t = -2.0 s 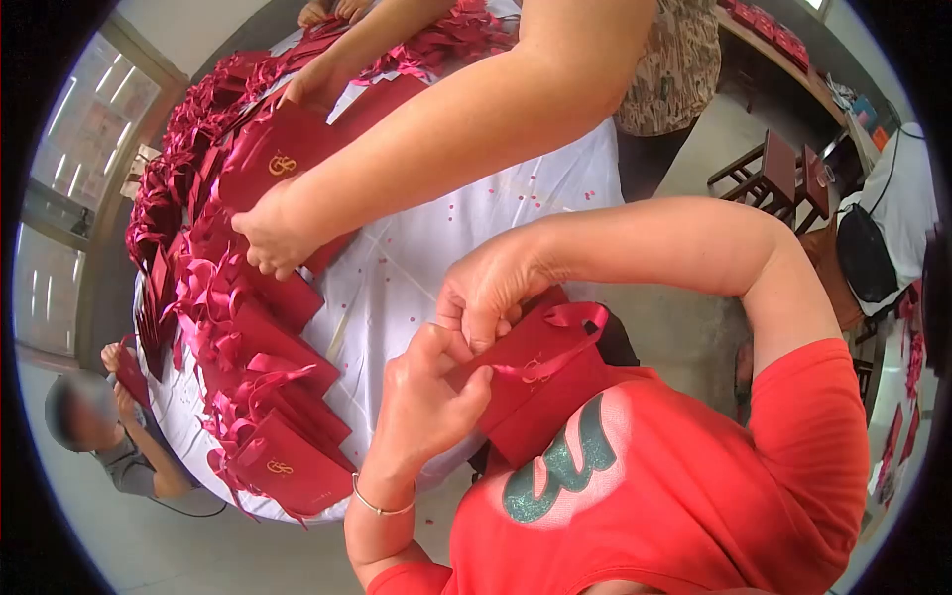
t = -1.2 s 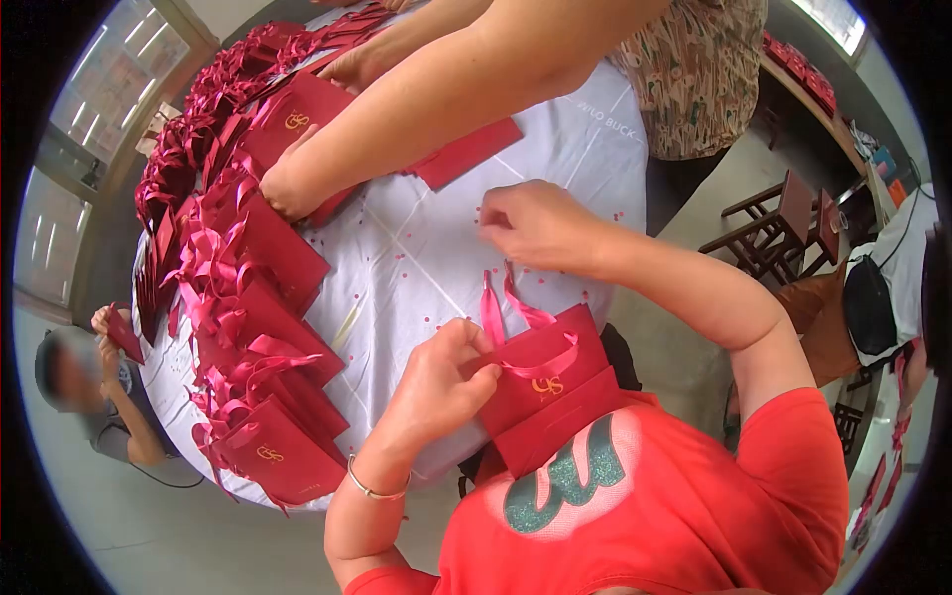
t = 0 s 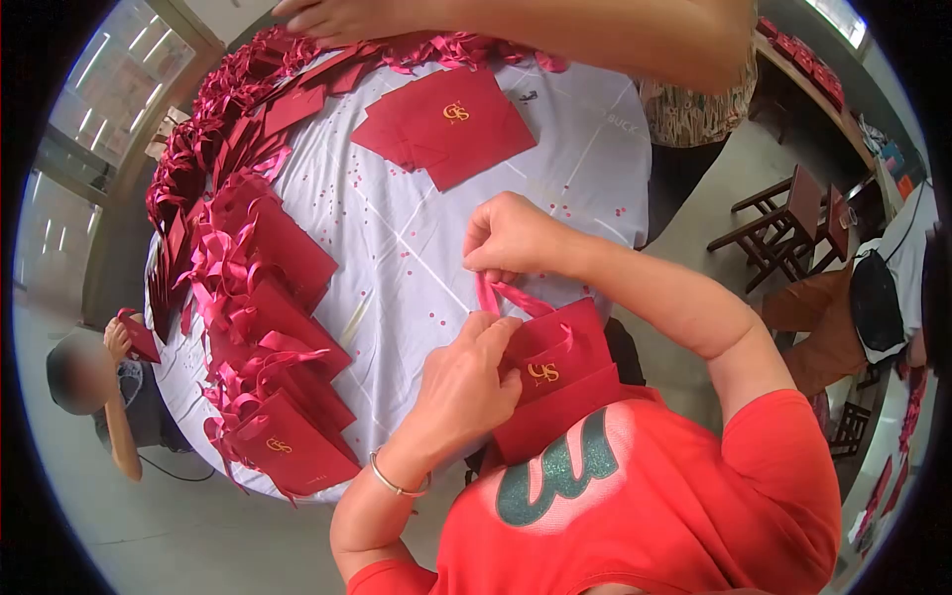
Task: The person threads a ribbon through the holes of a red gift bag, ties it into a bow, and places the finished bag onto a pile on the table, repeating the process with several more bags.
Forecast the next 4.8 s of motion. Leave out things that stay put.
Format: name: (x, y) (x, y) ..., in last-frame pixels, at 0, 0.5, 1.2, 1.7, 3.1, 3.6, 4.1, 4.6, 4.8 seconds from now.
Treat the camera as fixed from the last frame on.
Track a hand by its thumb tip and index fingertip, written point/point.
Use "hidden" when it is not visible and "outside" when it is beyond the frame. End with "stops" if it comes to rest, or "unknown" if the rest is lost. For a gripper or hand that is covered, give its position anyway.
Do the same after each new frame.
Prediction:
red gift bag with gold logo: (550, 381) (549, 375) (542, 207) (495, 320) (491, 315) (491, 315) (491, 315) (489, 318) (488, 327)
pink satin ribbon: (503, 295) (507, 269) (456, 157) (403, 251) (411, 246) stops
pink satin ribbon: hidden hidden hidden hidden (461, 331) (481, 326) (564, 304) (528, 293) (514, 288)
left hand: (510, 372)/(516, 321) (504, 372)/(503, 318) (368, 303)/(346, 278) (437, 318)/(428, 297) (390, 291)/(384, 268) (379, 296)/(337, 262) (435, 297)/(411, 265) (464, 293)/(441, 248) (451, 286)/(440, 262)
right hand: (470, 265)/(476, 264) (484, 207)/(490, 210) (602, 226)/(601, 200) (446, 258)/(450, 240) (541, 380)/(545, 376) (517, 304)/(496, 272) (498, 215)/(492, 209) (513, 291)/(516, 278) (515, 296)/(514, 282)

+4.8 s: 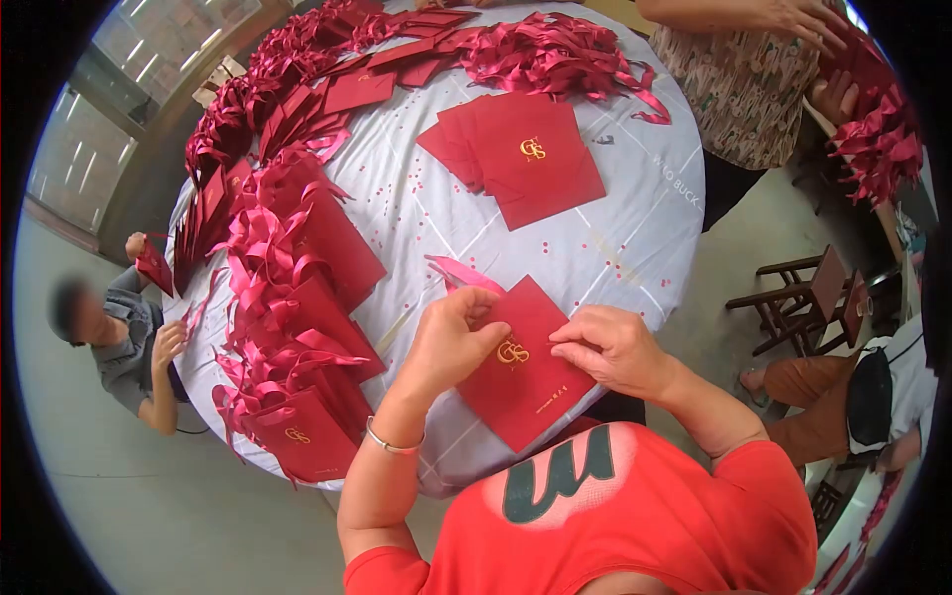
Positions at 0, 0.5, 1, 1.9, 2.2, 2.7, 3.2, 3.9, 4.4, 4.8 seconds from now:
red gift bag with gold logo: (524, 366) (524, 388) (526, 391) (528, 392) (531, 392) (531, 400) stops
pink satin ribbon: (464, 275) (479, 285) (483, 287) (483, 287) (484, 286) (481, 289) (486, 293) stops
pink satin ribbon: (565, 350) (537, 333) (530, 326) (520, 337) (536, 342) (563, 350) (560, 351) (568, 368) (561, 363) (558, 352)
left hand: (501, 325)/(494, 299) (499, 334)/(509, 327) (502, 339)/(520, 330) (501, 341)/(521, 334) (503, 341)/(517, 331) (511, 343)/(506, 329) (522, 350)/(502, 331) (529, 359)/(512, 344) stops
right hand: (560, 351)/(563, 339) (543, 338)/(538, 326) (537, 328)/(539, 319) (531, 343)/(536, 338) (536, 349)/(532, 339) (518, 321)/(523, 320) (507, 336)/(535, 319) (516, 340)/(531, 340) (515, 334)/(525, 341) (469, 255)/(476, 250)

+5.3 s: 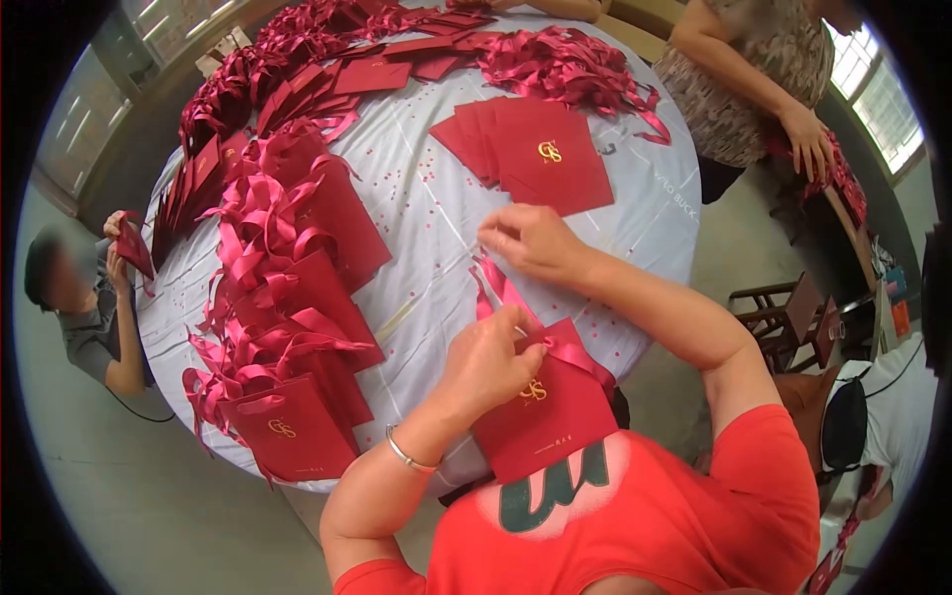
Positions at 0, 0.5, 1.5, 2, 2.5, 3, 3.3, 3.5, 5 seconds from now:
red gift bag with gold logo: (541, 405) (543, 404) (545, 407) (553, 399) (562, 394) (552, 403) (551, 405) (552, 404) (587, 391)
pink satin ribbon: (571, 353) (567, 349) (550, 362) (566, 353) (585, 352) (537, 311) (537, 310) (536, 310) (576, 365)
left hand: (537, 346)/(523, 332) (538, 342)/(531, 340) (531, 337)/(534, 330) (497, 349)/(502, 338) (502, 354)/(518, 353) (503, 348)/(515, 360) (498, 352)/(516, 359) (498, 352)/(518, 358) (531, 369)/(530, 344)
right hand: (485, 236)/(490, 235) (584, 367)/(585, 331) (572, 345)/(562, 337) (569, 328)/(552, 319) (589, 311)/(574, 295) (547, 368)/(540, 359) (541, 363)/(534, 355) (539, 365)/(544, 360) (535, 333)/(519, 320)

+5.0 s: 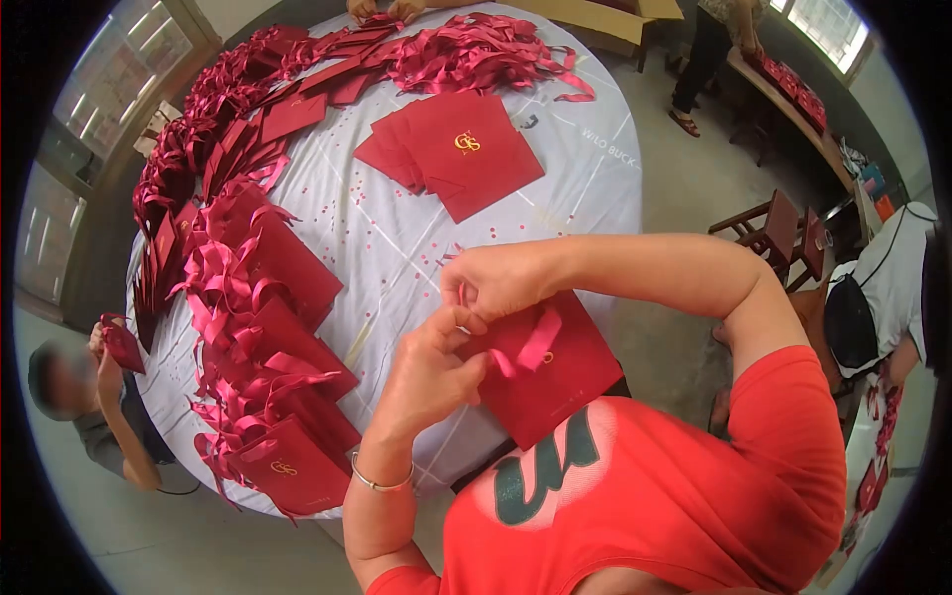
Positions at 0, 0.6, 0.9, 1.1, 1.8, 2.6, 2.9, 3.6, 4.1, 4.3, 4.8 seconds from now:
red gift bag with gold logo: (544, 369) (552, 367) (556, 367) (555, 364) (527, 350) (290, 490) (303, 476) (294, 402) (282, 323) (286, 335) (285, 344)
pink satin ribbon: (533, 345) (518, 323) (512, 317) (511, 318) (494, 297) (256, 459) (270, 442) (265, 361) (251, 282) (256, 298) (259, 309)
stack of ribboned red gift bags: (271, 350) (271, 350) (271, 350) (271, 350) (271, 350) (271, 350) (270, 365) (265, 345) (259, 299) stops
left hand: (483, 360)/(477, 336) (498, 358)/(496, 342) (503, 340)/(486, 335) (505, 340)/(481, 332) (476, 327)/(450, 312) (261, 504)/(211, 525) (286, 473)/(239, 462) (280, 402)/(238, 411) (264, 326)/(224, 333) (276, 354)/(219, 349) (238, 392)/(212, 370)
right hand: (482, 324)/(466, 315) (448, 268)/(433, 266) (450, 266)/(435, 267) (448, 238)/(438, 233) (530, 278)/(529, 273) (287, 438)/(291, 409) (340, 475)/(334, 406) (320, 377)/(306, 320) (280, 307)/(261, 261) (293, 318)/(281, 262) (307, 331)/(300, 258)

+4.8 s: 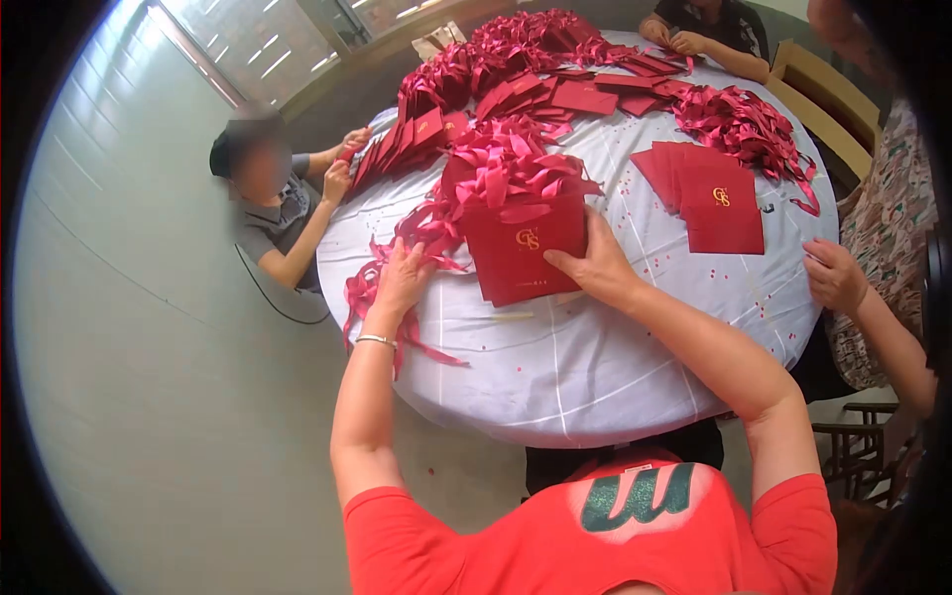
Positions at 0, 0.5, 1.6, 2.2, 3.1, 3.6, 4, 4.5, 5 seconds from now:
red gift bag with gold logo: (721, 205) (721, 205) (721, 205) (719, 348) (680, 357) (671, 340) (669, 331) (656, 332) (656, 332)
pink satin ribbon: hidden hidden hidden hidden hidden hidden hidden (644, 266) (618, 251)
stack of ribboned red gift bags: (516, 213) (817, 177) stops
left hand: (435, 268)/(422, 239) (428, 265)/(400, 227) (613, 381)/(612, 359) (681, 314)/(690, 303) (672, 312)/(691, 278) (663, 305)/(660, 304) (663, 301)/(665, 296) (602, 229)/(620, 236) (623, 236)/(641, 245)
right hand: (551, 252)/(575, 201) (527, 267)/(491, 269) (765, 223)/(755, 205) (761, 314)/(761, 319) (693, 300)/(686, 291) (703, 133)/(703, 126) (674, 120)/(676, 109) (692, 298)/(690, 283) (661, 260)/(654, 237)

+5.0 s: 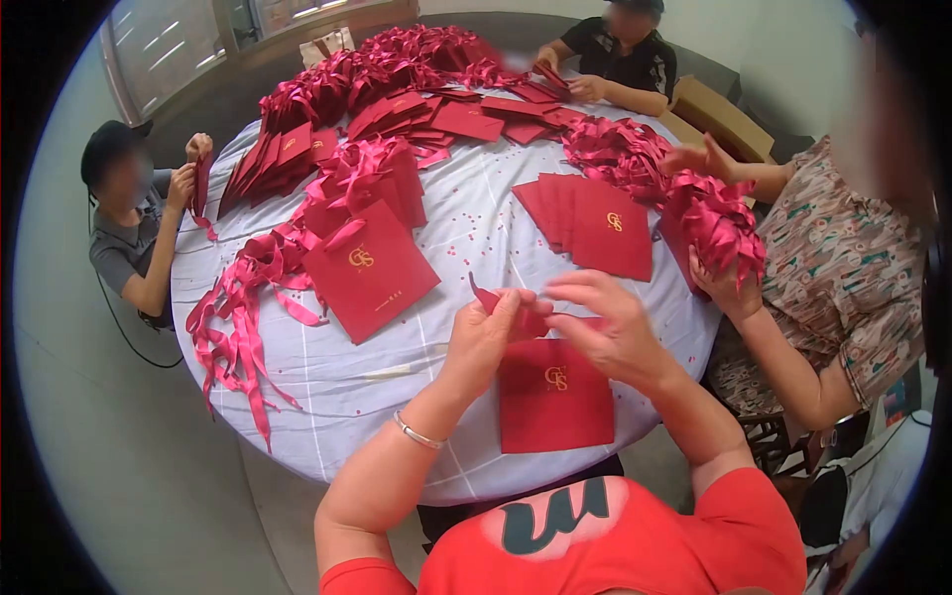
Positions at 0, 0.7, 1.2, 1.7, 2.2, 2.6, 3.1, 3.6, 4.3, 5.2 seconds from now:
red gift bag with gold logo: (556, 394) (567, 389) (565, 395) (560, 412) (563, 417) (559, 424) (566, 424) (584, 425) (590, 427) (578, 426)
pink satin ribbon: (509, 308) (629, 326) (640, 347) (636, 338) (634, 343) (626, 324) (627, 328) (620, 392) (629, 404) (599, 391)
left hand: (513, 289)/(532, 297) (559, 375)/(566, 338) (562, 355)/(559, 346) (556, 364)/(557, 367) (556, 367)/(557, 366) (550, 368)/(549, 367) (557, 371)/(557, 370) (572, 392)/(563, 375) (577, 401)/(577, 381) (573, 389)/(566, 380)
right hand: (560, 319)/(554, 294) (652, 331)/(653, 319) (592, 398)/(593, 386) (588, 376)/(592, 366) (581, 383)/(584, 377) (573, 373)/(575, 373) (573, 380)/(580, 371) (596, 374)/(581, 376) (573, 390)/(560, 380) (636, 407)/(641, 393)

